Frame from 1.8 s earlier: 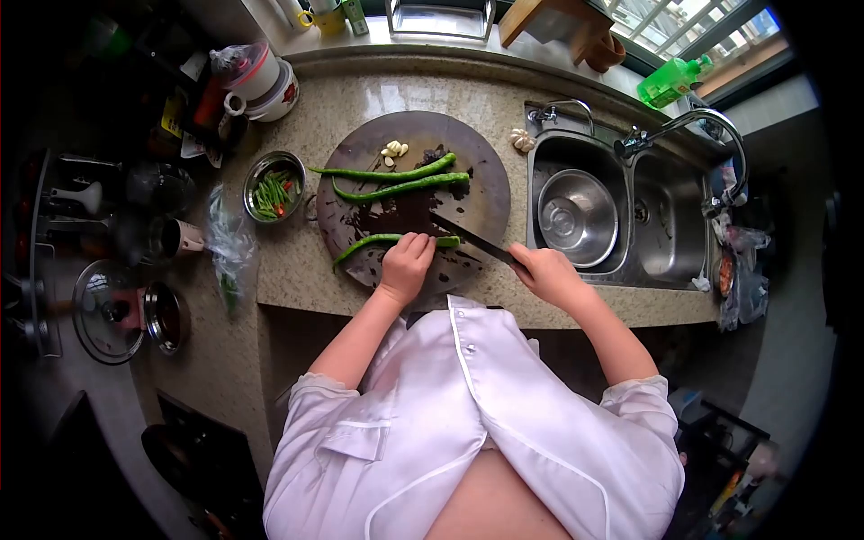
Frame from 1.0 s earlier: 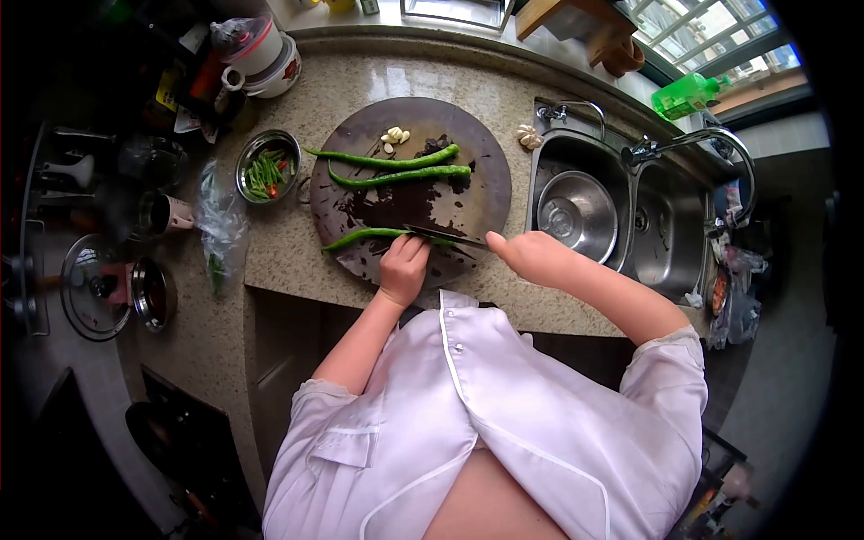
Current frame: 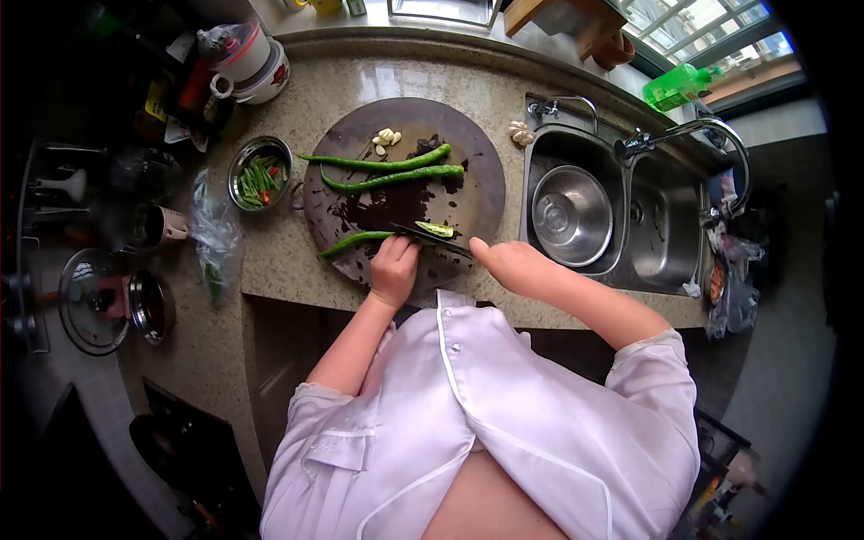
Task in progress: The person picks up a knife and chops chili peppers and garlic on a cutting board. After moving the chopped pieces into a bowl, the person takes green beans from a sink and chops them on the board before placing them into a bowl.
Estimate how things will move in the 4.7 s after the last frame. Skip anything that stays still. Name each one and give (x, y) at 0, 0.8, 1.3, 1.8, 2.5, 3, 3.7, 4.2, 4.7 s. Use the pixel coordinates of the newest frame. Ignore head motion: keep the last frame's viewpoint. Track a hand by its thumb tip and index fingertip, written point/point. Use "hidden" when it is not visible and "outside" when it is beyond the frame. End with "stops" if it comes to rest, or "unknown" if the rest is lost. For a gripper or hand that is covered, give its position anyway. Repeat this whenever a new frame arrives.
dark kitchen cleaver: (435, 240) (420, 237) (393, 224) (370, 226) (383, 235) (388, 223) (409, 241) (362, 218) (375, 232)
long green chili pepper: (377, 236) (363, 238) (354, 242) (350, 245) (343, 248) (352, 242) (352, 238) (346, 241) (338, 245)
left hand: (414, 250)/(417, 243) (399, 250)/(404, 241) (390, 253)/(395, 242) (390, 250)/(395, 243) (377, 255)/(379, 247) (390, 255)/(394, 244) (381, 250)/(386, 240) (381, 251)/(383, 246) (371, 254)/(373, 251)
right hand: (495, 266)/(489, 255) (482, 267)/(475, 253) (451, 254)/(443, 241) (419, 251)/(413, 240) (443, 262)/(435, 250) (435, 258)/(434, 245) (457, 274)/(454, 261) (407, 250)/(404, 239) (425, 266)/(421, 253)

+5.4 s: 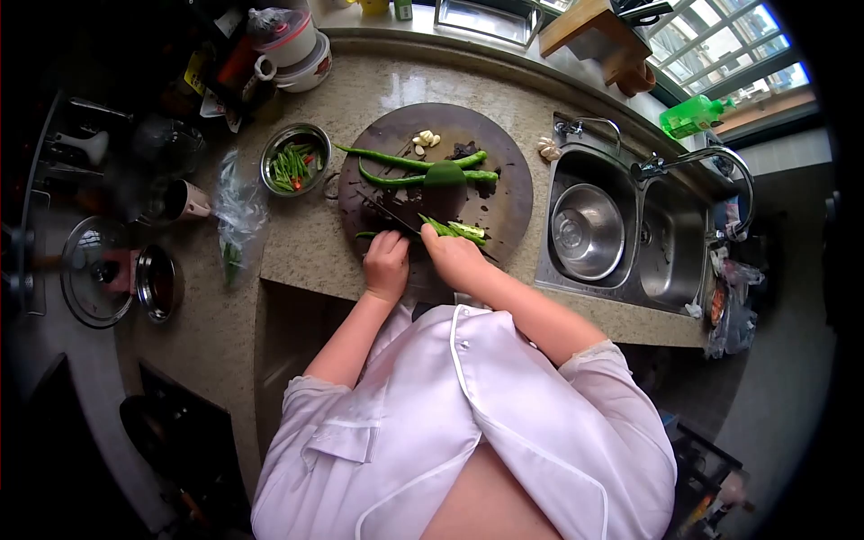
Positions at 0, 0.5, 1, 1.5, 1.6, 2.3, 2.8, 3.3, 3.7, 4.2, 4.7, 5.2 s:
dark kitchen cleaver: (391, 216) (417, 232) (377, 217) (412, 226) (414, 227) (409, 229) (364, 212) (414, 225) (418, 243) (416, 246) (433, 228) (442, 272)
left hand: (403, 246)/(406, 240) (399, 250)/(406, 240) (394, 247)/(399, 237) (401, 250)/(406, 240) (387, 242)/(392, 231) (381, 241)/(385, 233) (380, 241)/(383, 233) (395, 246)/(400, 232) (393, 252)/(395, 245) (390, 253)/(392, 246) (409, 247)/(411, 241) (400, 186)/(402, 180)
right hand: (438, 250)/(435, 240) (474, 268)/(466, 256) (428, 249)/(422, 236) (459, 261)/(457, 250) (459, 262)/(455, 249) (461, 264)/(456, 251) (412, 242)/(406, 227) (459, 264)/(457, 249) (466, 276)/(464, 263) (463, 284)/(454, 266) (467, 270)/(469, 255) (481, 300)/(485, 289)

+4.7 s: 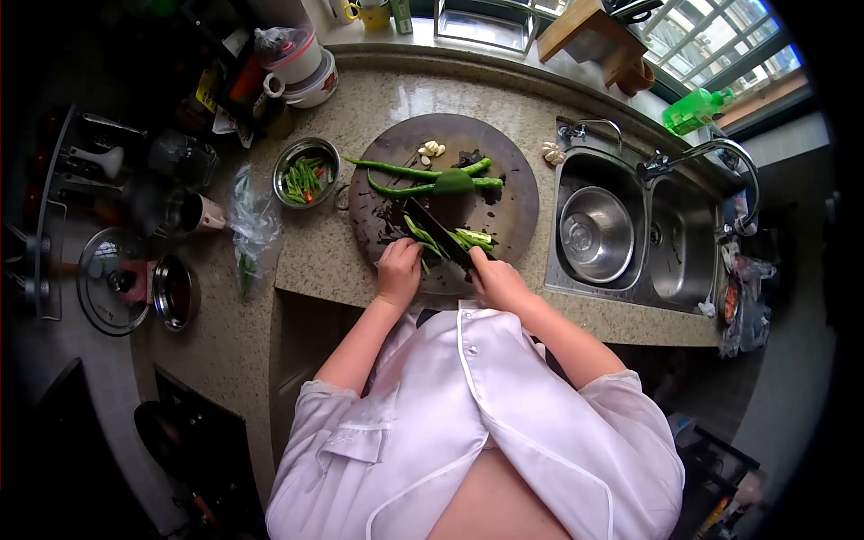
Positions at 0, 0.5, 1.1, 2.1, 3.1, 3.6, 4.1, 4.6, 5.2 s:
dark kitchen cleaver: (440, 235) (450, 277) (464, 263) (472, 242) (448, 240) (455, 243) (452, 238) (437, 233) (453, 243)
long green chili pepper with curled tip: (429, 189) (432, 188) (432, 183) (406, 227) (405, 233) (407, 231) (404, 232) (397, 231) (396, 230)
pile of green chili slices: (450, 239) (458, 237) (458, 237) (470, 222) stops
left hand: (418, 254)/(419, 248) (406, 195)/(408, 190) (457, 194)/(461, 183) (443, 249)/(450, 233) (440, 260)/(448, 248) (435, 257)/(445, 246) (434, 258)/(443, 249) (431, 259)/(440, 251) (421, 252)/(428, 243)
right hand: (475, 275)/(477, 260) (489, 304)/(493, 293) (498, 295)/(500, 284) (503, 275)/(509, 265) (491, 279)/(487, 264) (494, 287)/(491, 269) (489, 282)/(487, 264) (475, 280)/(473, 266) (491, 282)/(490, 268)

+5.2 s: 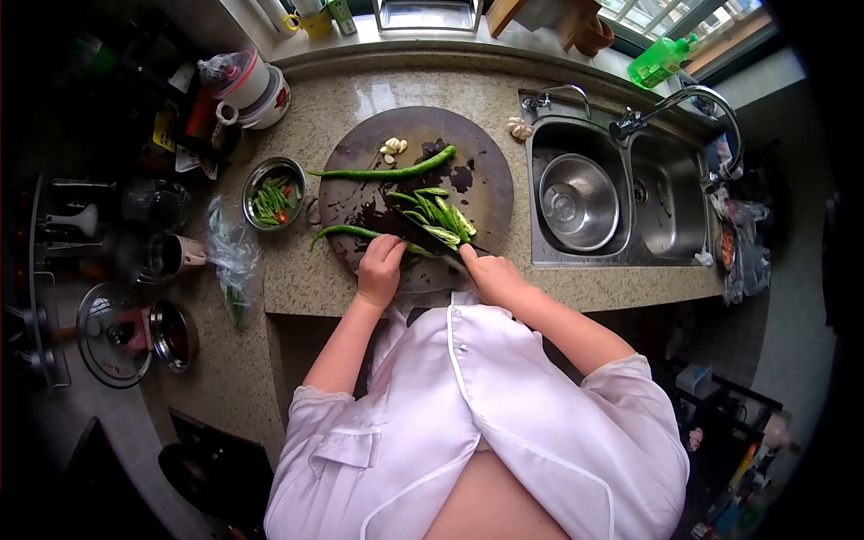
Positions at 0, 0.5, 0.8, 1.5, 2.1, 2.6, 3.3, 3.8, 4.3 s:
dark kitchen cleaver: (429, 239) (382, 225) (403, 233) (407, 233) (416, 234) (365, 215) (420, 246) (379, 226) (403, 237)
long green chili pepper with curled tip: (371, 235) (357, 234) (350, 234) (366, 232) (363, 234) (352, 232) (355, 235) (356, 237) (344, 249)
left hand: (398, 254)/(403, 244) (395, 252)/(399, 247) (382, 250)/(385, 239) (404, 250)/(410, 243) (390, 248)/(394, 240) (392, 246)/(391, 241) (397, 249)/(394, 242) (395, 248)/(395, 244) (376, 250)/(381, 240)
right hand: (475, 272)/(471, 258) (420, 252)/(417, 242) (452, 270)/(448, 257) (456, 263)/(452, 252) (470, 266)/(461, 250) (412, 246)/(408, 233) (467, 274)/(462, 257) (423, 255)/(418, 245) (456, 276)/(446, 259)

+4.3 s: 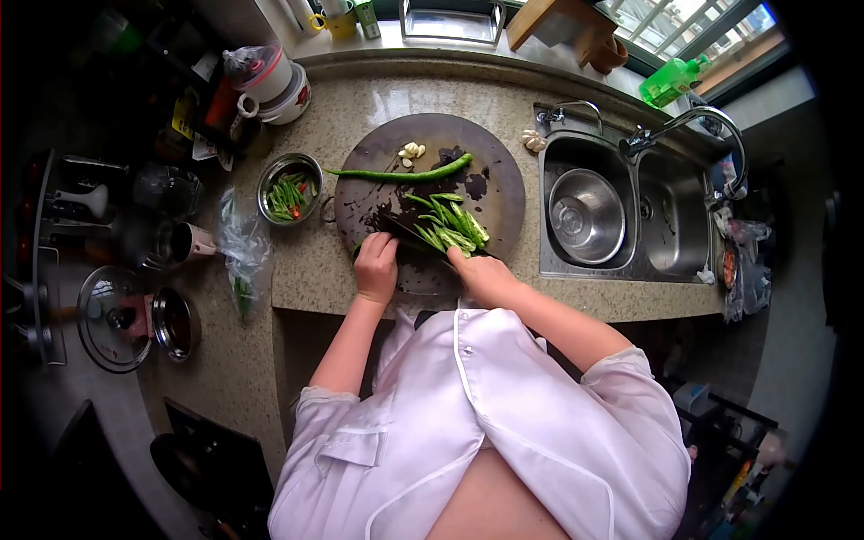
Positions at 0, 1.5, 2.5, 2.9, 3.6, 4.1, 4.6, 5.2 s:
dark kitchen cleaver: (417, 239) (423, 244) (419, 245) (386, 228) (420, 233) (422, 245) (393, 234) (466, 210)
left hand: (390, 250)/(396, 240) (398, 254)/(402, 244) (395, 256)/(399, 248) (395, 257)/(399, 249) (404, 251)/(404, 242) (397, 249)/(398, 245) (397, 251)/(398, 250) (430, 232)/(430, 227)
right hand: (467, 280)/(459, 262) (476, 275)/(470, 264) (472, 277)/(463, 264) (434, 259)/(426, 246) (467, 266)/(465, 252) (472, 273)/(466, 262) (437, 260)/(432, 250) (491, 252)/(498, 240)

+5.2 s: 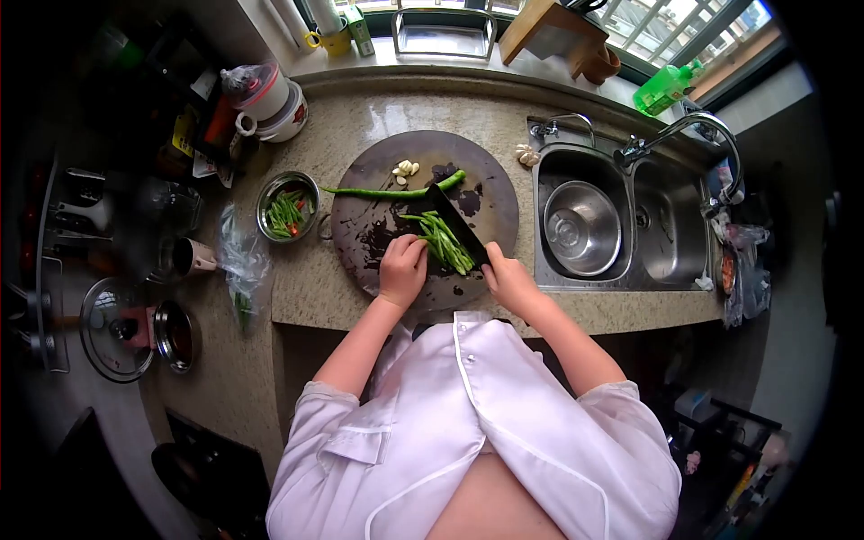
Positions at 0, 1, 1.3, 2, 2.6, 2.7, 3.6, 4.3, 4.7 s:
dark kitchen cleaver: (459, 227) (453, 236) (450, 235) (454, 243) (455, 248) (455, 252) (414, 250) (416, 255) (426, 258)
long green chili pepper with straight tip: (400, 194) (398, 214) (384, 242) (390, 245) (385, 262) (385, 264) (377, 270) (370, 272) (367, 275)
pile of green chili slices: (444, 240) (461, 223) stops
left hand: (423, 249)/(423, 244) (392, 222)/(400, 208) (394, 255)/(407, 241) (433, 270)/(436, 267) (433, 279)/(438, 268) (433, 281)/(437, 269) (426, 280)/(433, 269) (421, 277)/(426, 271) (416, 279)/(423, 270)
right hand: (484, 268)/(491, 256) (487, 270)/(492, 257) (485, 269)/(488, 259) (489, 277)/(493, 265) (491, 279)/(493, 268) (492, 284)/(494, 274) (462, 281)/(457, 267) (466, 288)/(459, 274) (474, 293)/(469, 279)

